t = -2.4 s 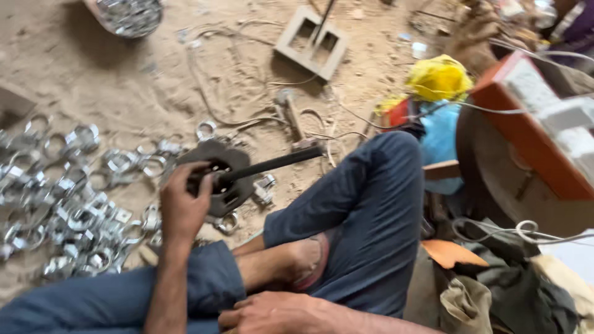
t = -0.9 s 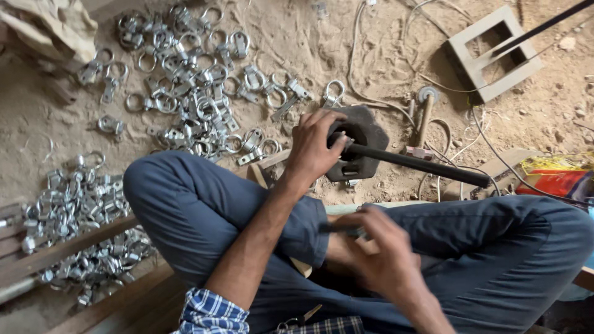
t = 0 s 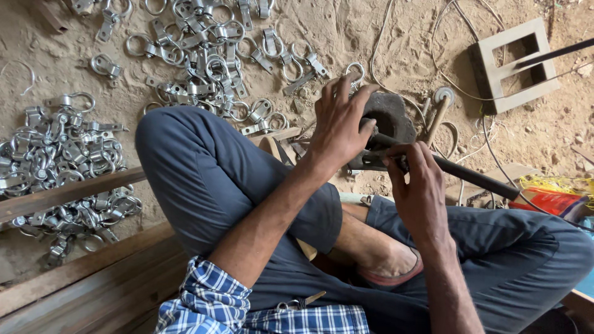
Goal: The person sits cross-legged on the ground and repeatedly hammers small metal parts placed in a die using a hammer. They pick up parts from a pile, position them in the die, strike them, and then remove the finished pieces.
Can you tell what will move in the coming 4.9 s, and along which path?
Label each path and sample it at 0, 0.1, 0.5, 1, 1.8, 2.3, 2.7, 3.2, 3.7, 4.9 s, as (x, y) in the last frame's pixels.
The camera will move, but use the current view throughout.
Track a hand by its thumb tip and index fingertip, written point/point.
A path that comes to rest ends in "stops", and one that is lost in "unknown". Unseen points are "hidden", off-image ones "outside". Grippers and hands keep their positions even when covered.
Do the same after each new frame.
black-handled sledge hammer: (436, 162) (436, 162) (436, 162) (436, 162) (436, 162) (436, 162) (436, 162) (436, 162) (440, 159) (492, 200)
steel punch with round head: (401, 163) (401, 164) (398, 161) (399, 162) (402, 157) (397, 155) (377, 156) (385, 167) (366, 134) (373, 145)
left hand: (374, 126)/(370, 87) (374, 123)/(370, 84) (374, 120)/(372, 82) (373, 120)/(371, 83) (373, 119)/(372, 83) (374, 119)/(374, 83) (376, 158)/(382, 140) (383, 172)/(386, 159) (380, 150)/(372, 137) (384, 162)/(380, 145)
right hand: (388, 160)/(393, 153) (389, 160)/(393, 154) (387, 158)/(390, 149) (390, 158)/(393, 149) (390, 152)/(392, 142) (387, 152)/(389, 141) (383, 158)/(388, 142) (411, 158)/(427, 128) (451, 172)/(447, 175) (506, 236)/(483, 230)

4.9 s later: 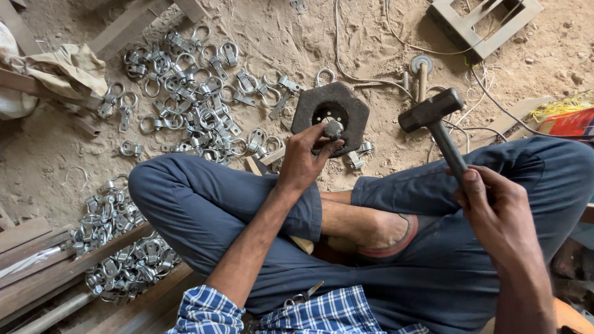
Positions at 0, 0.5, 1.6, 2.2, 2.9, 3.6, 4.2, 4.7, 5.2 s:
black-handled sledge hammer: (445, 144) (413, 160) (408, 174) (442, 158) (404, 177) (383, 162) (398, 161) (370, 166) (353, 179)
steel punch with round head: (329, 133) (334, 142) (323, 135) (329, 136) (343, 146) stops
left hand: (342, 143)/(337, 130) (343, 154)/(334, 137) (336, 146)/(325, 136) (339, 143)/(334, 131) (347, 157)/(340, 140) stops
right hand: (464, 173)/(450, 174) (427, 192)/(437, 176) (433, 203)/(443, 183) (455, 190)/(462, 177) (419, 202)/(427, 180) (410, 198)/(423, 173) (430, 207)/(444, 178) (414, 208)/(416, 172) (401, 211)/(405, 175)

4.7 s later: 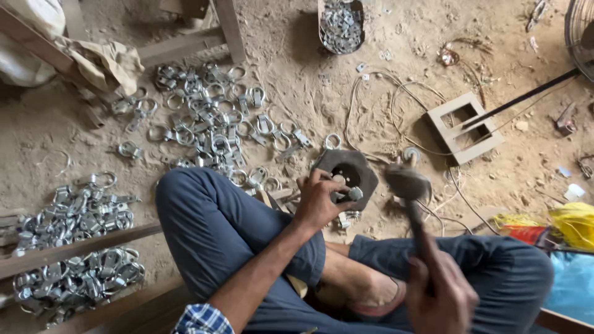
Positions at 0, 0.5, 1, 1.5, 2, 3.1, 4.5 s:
black-handled sledge hammer: (415, 213) (396, 220) (401, 226) (410, 236) (423, 238) (412, 233) (411, 234)
steel punch with round head: (347, 195) (348, 194) (350, 196) (340, 195) (327, 190) (326, 328) (287, 298)
left hand: (356, 207)/(349, 190) (356, 209)/(349, 191) (356, 206)/(352, 183) (343, 172)/(347, 194) (327, 162)/(328, 186) outside (338, 199)/(341, 187)
right hand: (420, 261)/(428, 230) (407, 262)/(418, 231) (404, 267)/(412, 239) (407, 269)/(421, 243) (417, 267)/(429, 243) (411, 262)/(420, 238) (411, 263)/(418, 240)

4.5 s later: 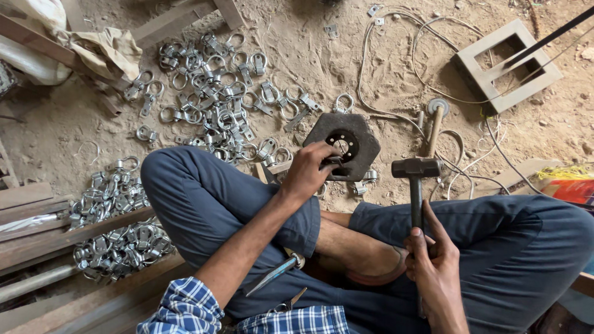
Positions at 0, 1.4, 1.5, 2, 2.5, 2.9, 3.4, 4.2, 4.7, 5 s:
black-handled sledge hammer: (417, 199) (361, 169) (358, 175) (366, 175) (366, 177) (359, 183) (360, 177) (399, 157) (387, 176) (401, 195)
left hand: (340, 166)/(341, 154) (340, 182)/(330, 134) (341, 182)/(331, 132) (346, 181)/(332, 127) (347, 181)/(334, 128) (347, 182)/(335, 130) (352, 179)/(337, 133) (347, 180)/(334, 143) (353, 181)/(332, 138) (351, 176)/(346, 147)
right hand: (414, 231)/(426, 206) (371, 217)/(371, 181) (372, 215)/(371, 179) (376, 206)/(379, 170) (376, 209)/(379, 174) (373, 207)/(374, 173) (373, 211)/(375, 177) (379, 204)/(382, 175) (383, 209)/(385, 174) (395, 231)/(408, 199)

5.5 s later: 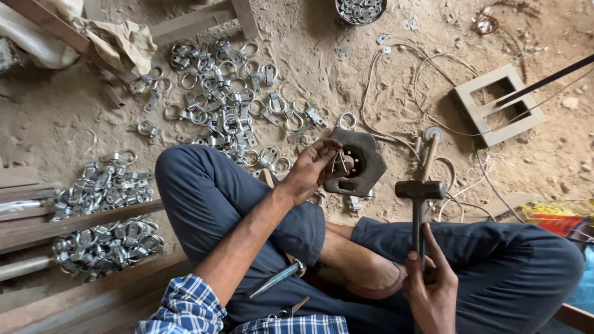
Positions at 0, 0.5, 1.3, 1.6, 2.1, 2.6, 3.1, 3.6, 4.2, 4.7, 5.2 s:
black-handled sledge hammer: (419, 218) (420, 220) (401, 105) (400, 108) (437, 71) (392, 101) (431, 65) (388, 124) (385, 133) (389, 123) (379, 145)
small bent metal strip with holes: (338, 162) (355, 127) (354, 127) (354, 127) (354, 127) (354, 127) (354, 127) (355, 131) (356, 132) (355, 133) (355, 138)
left hand: (332, 152)/(341, 148) (361, 128)/(363, 118) (348, 153)/(328, 99) (352, 153)/(330, 98) (352, 153)/(330, 100) (356, 149)/(343, 99) (355, 152)/(332, 100) (353, 153)/(354, 113) (353, 155)/(360, 127) stops
right hand: (409, 255)/(426, 228) (412, 257)/(428, 229) (412, 121)/(407, 101) (413, 119)/(406, 103) (435, 116)/(437, 98) (416, 121)/(403, 96) (432, 104)/(431, 92) (398, 146)/(391, 118) (391, 170)/(391, 138) (386, 159)/(390, 125) (388, 176)/(388, 145)

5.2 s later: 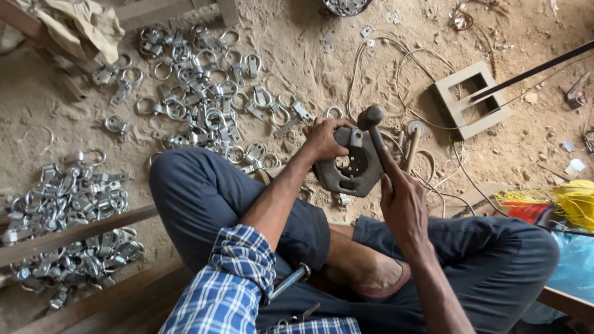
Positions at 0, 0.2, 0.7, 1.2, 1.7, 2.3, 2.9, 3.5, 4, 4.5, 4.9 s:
black-handled sledge hammer: (379, 144) (383, 149) (368, 161) (399, 193) (401, 193) (398, 188) (361, 158) (388, 176) (381, 172) (380, 139) (379, 135)
small bent metal strip with holes: (355, 137) (355, 136) (345, 137) (362, 101) (361, 112) (356, 136) (347, 136) (351, 124) (358, 137) (357, 141) (353, 136)
left hand: (344, 153)/(352, 124) (343, 155)/(351, 127) (341, 154)/(347, 125) (332, 101)/(341, 91) (333, 103)/(342, 105) (339, 153)/(342, 126) (336, 157)/(338, 124) (339, 135)/(335, 120) (338, 153)/(341, 125) (335, 152)/(338, 126) (334, 150)/(337, 124)
right hand: (387, 175)/(387, 145) (382, 181)/(384, 150) (372, 192)/(376, 162) (393, 226)/(405, 201) (394, 222)/(405, 198) (393, 220)/(405, 193) (364, 190)/(368, 156) (385, 205)/(396, 179) (380, 197)/(388, 172) (383, 157)/(383, 131) (385, 157)/(382, 134)

